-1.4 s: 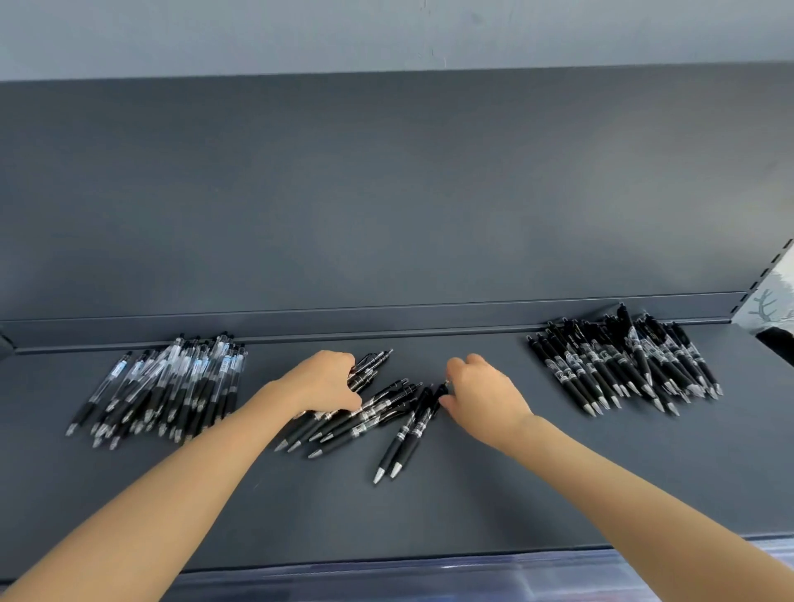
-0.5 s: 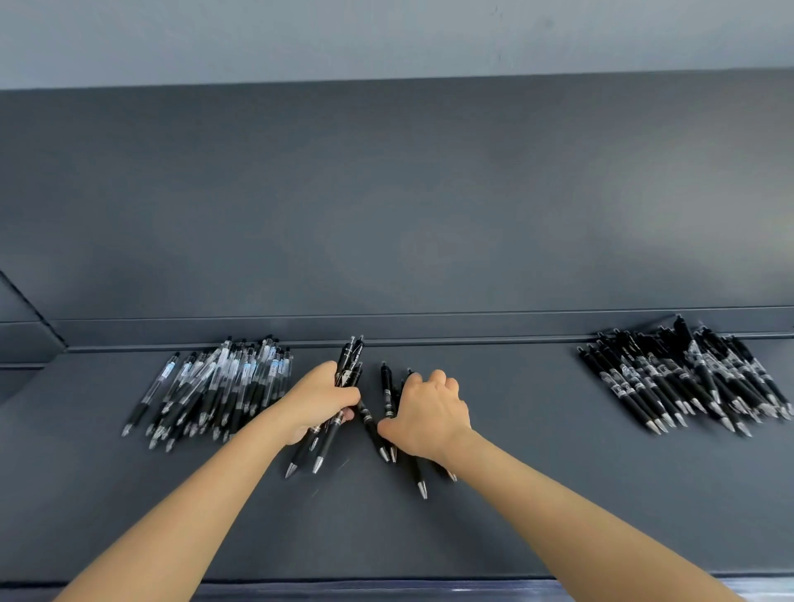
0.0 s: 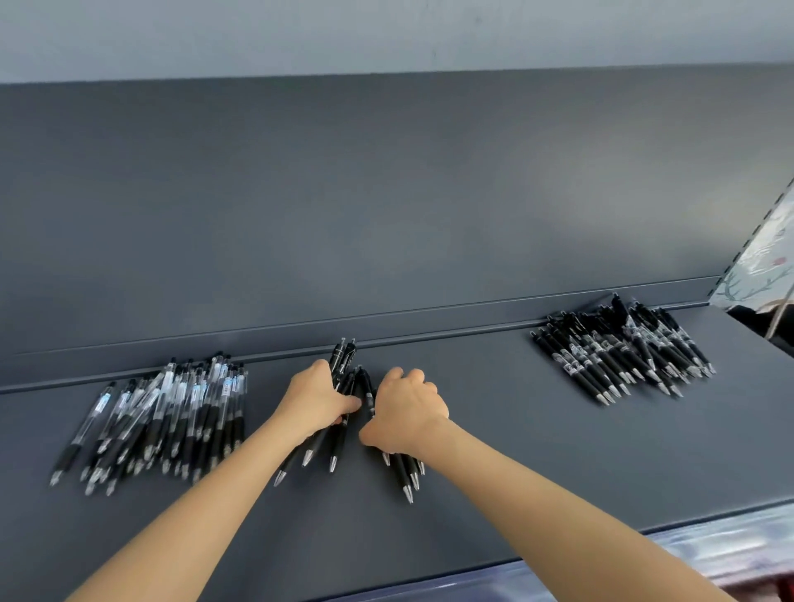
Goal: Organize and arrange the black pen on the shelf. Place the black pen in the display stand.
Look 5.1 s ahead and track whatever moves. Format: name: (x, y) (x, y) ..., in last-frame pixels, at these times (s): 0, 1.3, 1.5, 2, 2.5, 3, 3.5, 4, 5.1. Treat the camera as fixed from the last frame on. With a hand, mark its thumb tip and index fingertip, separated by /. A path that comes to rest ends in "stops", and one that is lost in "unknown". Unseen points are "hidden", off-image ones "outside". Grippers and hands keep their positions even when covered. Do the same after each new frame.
bunch of black pens: (323, 407) (567, 366) (558, 368) (568, 369) (558, 364) (538, 361) (524, 370) (276, 547) outside
bunch of black pens: (395, 441) (676, 344) (692, 344) (690, 341) (696, 338) (706, 326) (632, 308) (407, 449) outside
left hand: (352, 404)/(334, 390) (569, 345)/(552, 332) (562, 350)/(541, 328) (557, 352)/(541, 338) (557, 350)/(556, 335) (546, 343)/(539, 334) (531, 321)/(528, 335) (298, 462)/(288, 482) outside
right hand: (378, 430)/(399, 388) (660, 316)/(648, 307) (670, 330)/(689, 333) (672, 346)/(698, 328) (676, 332)/(690, 332) (675, 320)/(693, 321) (609, 303)/(611, 315) (361, 440)/(369, 440) outside

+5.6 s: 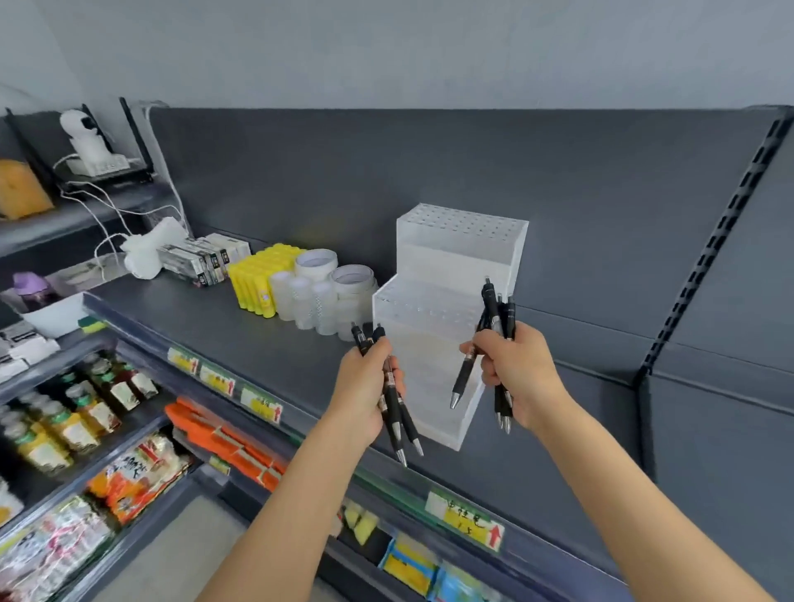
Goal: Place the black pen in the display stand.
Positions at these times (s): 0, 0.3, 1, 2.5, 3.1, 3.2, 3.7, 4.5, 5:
bunch of black pens: (387, 393) (359, 353) (343, 334) (332, 335) (333, 342) (330, 340) (328, 333) (335, 315) (332, 317)
bunch of black pens: (495, 354) (466, 330) (425, 297) (392, 303) (409, 284) (404, 288) (394, 302) (437, 283) (409, 304)
black click pen: hidden hidden hidden (340, 328) (355, 321) stops
black click pen: hidden hidden hidden hidden (379, 317) (377, 325) (372, 332) (366, 326) (366, 326)
black click pen: hidden hidden hidden hidden hidden hidden hidden (393, 311) (384, 335)
left hand: (391, 344)/(389, 351) (371, 298)/(367, 317) (349, 296)/(347, 303) (358, 301)/(362, 317) (350, 315)/(356, 311) (347, 315)/(356, 308) (346, 310)/(348, 305) (354, 286)/(356, 308) (348, 286)/(359, 291)
right hand: (480, 343)/(484, 343) (455, 319)/(453, 317) (407, 289)/(417, 299) (368, 287)/(377, 289) (387, 281)/(406, 292) (380, 292)/(404, 302) (375, 312)/(394, 318) (416, 281)/(430, 293) (401, 314)/(405, 324)

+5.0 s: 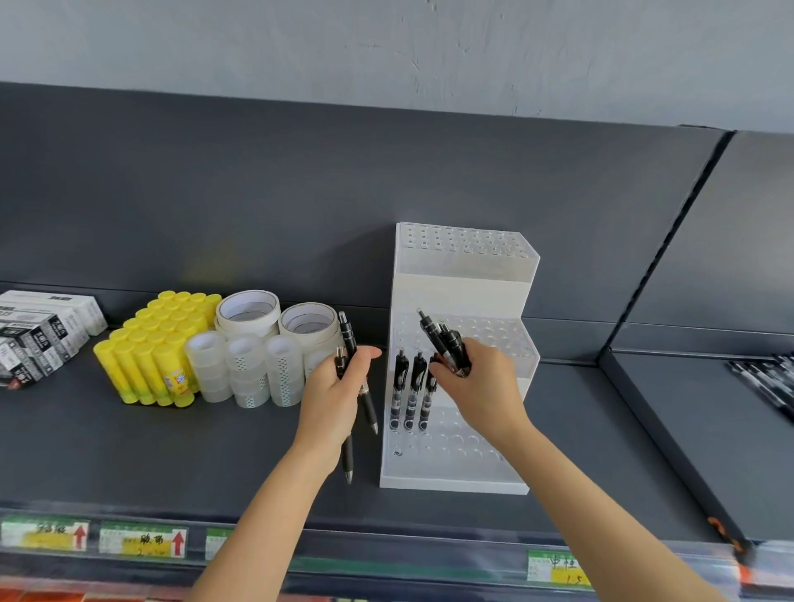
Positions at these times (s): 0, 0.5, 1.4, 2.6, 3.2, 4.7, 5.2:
bunch of black pens: (354, 391) (370, 375) (376, 396) (330, 455) (462, 362) (458, 393) (460, 393)
bunch of black pens: (450, 349) (507, 368) (504, 369) (482, 361) (530, 381) (521, 373) (499, 367)
left hand: (365, 344)/(380, 346) (388, 364)/(378, 364) (399, 394)/(387, 389) (366, 362)/(373, 378) (483, 346)/(478, 338) (481, 366)/(471, 357) (465, 368)/(458, 336)
right hand: (438, 362)/(459, 375) (487, 338)/(493, 342) (476, 351)/(473, 367) (453, 363)/(478, 382) (518, 339)/(499, 360) (506, 356)/(512, 385) (486, 371)/(501, 382)

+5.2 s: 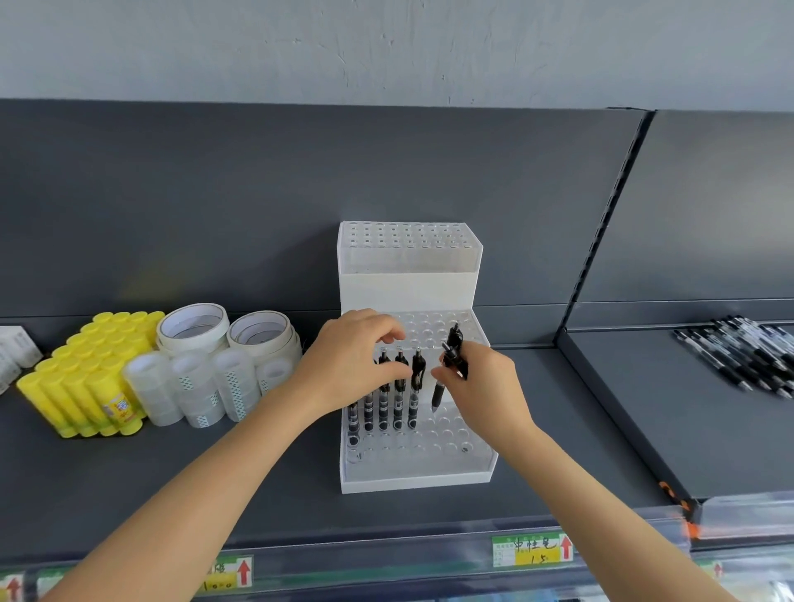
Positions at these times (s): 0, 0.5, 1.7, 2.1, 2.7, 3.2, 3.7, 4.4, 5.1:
bunch of black pens: (452, 360) (444, 381) (457, 367) (449, 387) (448, 386) (444, 389) (446, 389) (446, 389) hidden
left hand: (414, 365)/(407, 333) (379, 365)/(363, 330) (365, 424)/(347, 393) (362, 427)/(346, 395) (361, 431)/(348, 424) (361, 429)/(338, 442) (358, 428)/(336, 403) (738, 465)/(704, 444) outside
right hand: (438, 365)/(454, 374) (426, 389)/(444, 400) (445, 357)/(461, 365) (433, 384)/(450, 390) (431, 382)/(455, 386) (432, 392)/(454, 397) (480, 402)/(485, 382) (772, 450)/(753, 428) outside

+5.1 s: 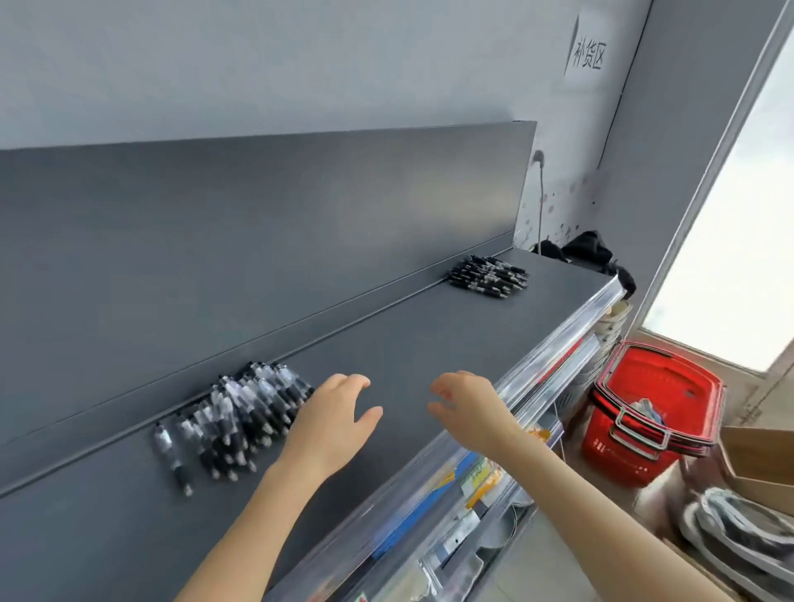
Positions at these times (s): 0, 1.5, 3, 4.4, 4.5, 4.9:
bunch of black pens: hidden hidden (469, 292) outside outside outside
bunch of black pens: hidden hidden (520, 254) (360, 488) (311, 526) outside
left hand: (378, 399)/(369, 372) (483, 274)/(466, 275) (473, 273)/(462, 274) (274, 585)/(272, 600) outside outside
right hand: (433, 397)/(432, 385) (511, 257)/(514, 258) (509, 255)/(514, 254) (310, 483)/(312, 496) (258, 536)/(265, 547) outside

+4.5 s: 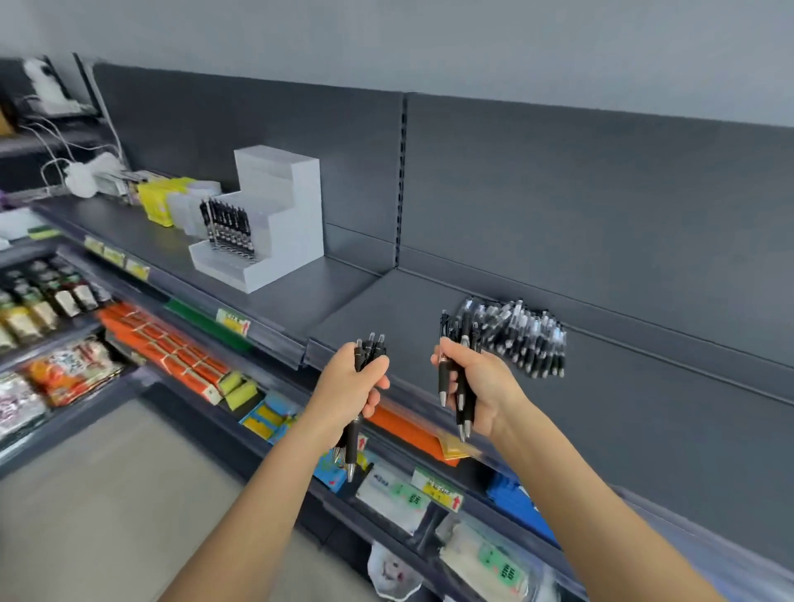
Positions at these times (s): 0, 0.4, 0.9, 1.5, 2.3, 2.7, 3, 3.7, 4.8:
bunch of black pens: (360, 403) (266, 331) (219, 266) (193, 243) (213, 236) stops
bunch of black pens: (458, 375) (357, 295) (288, 237) (256, 220) (263, 229) (266, 240) (271, 247) (255, 226) (269, 226)
left hand: (384, 360)/(378, 363) (283, 297)/(279, 301) (233, 236)/(232, 241) (211, 222)/(210, 228) (227, 219)/(233, 211) (229, 219)/(236, 216) (232, 220)/(234, 212) (236, 234)/(240, 224) (231, 233)/(226, 229)
right hand: (436, 344)/(434, 354) (338, 287)/(341, 282) (278, 233)/(282, 231) (252, 219)/(250, 220) (252, 236)/(253, 237) (266, 233)/(262, 237) (278, 229)/(272, 232) (253, 214)/(252, 215) (265, 226)/(261, 234)

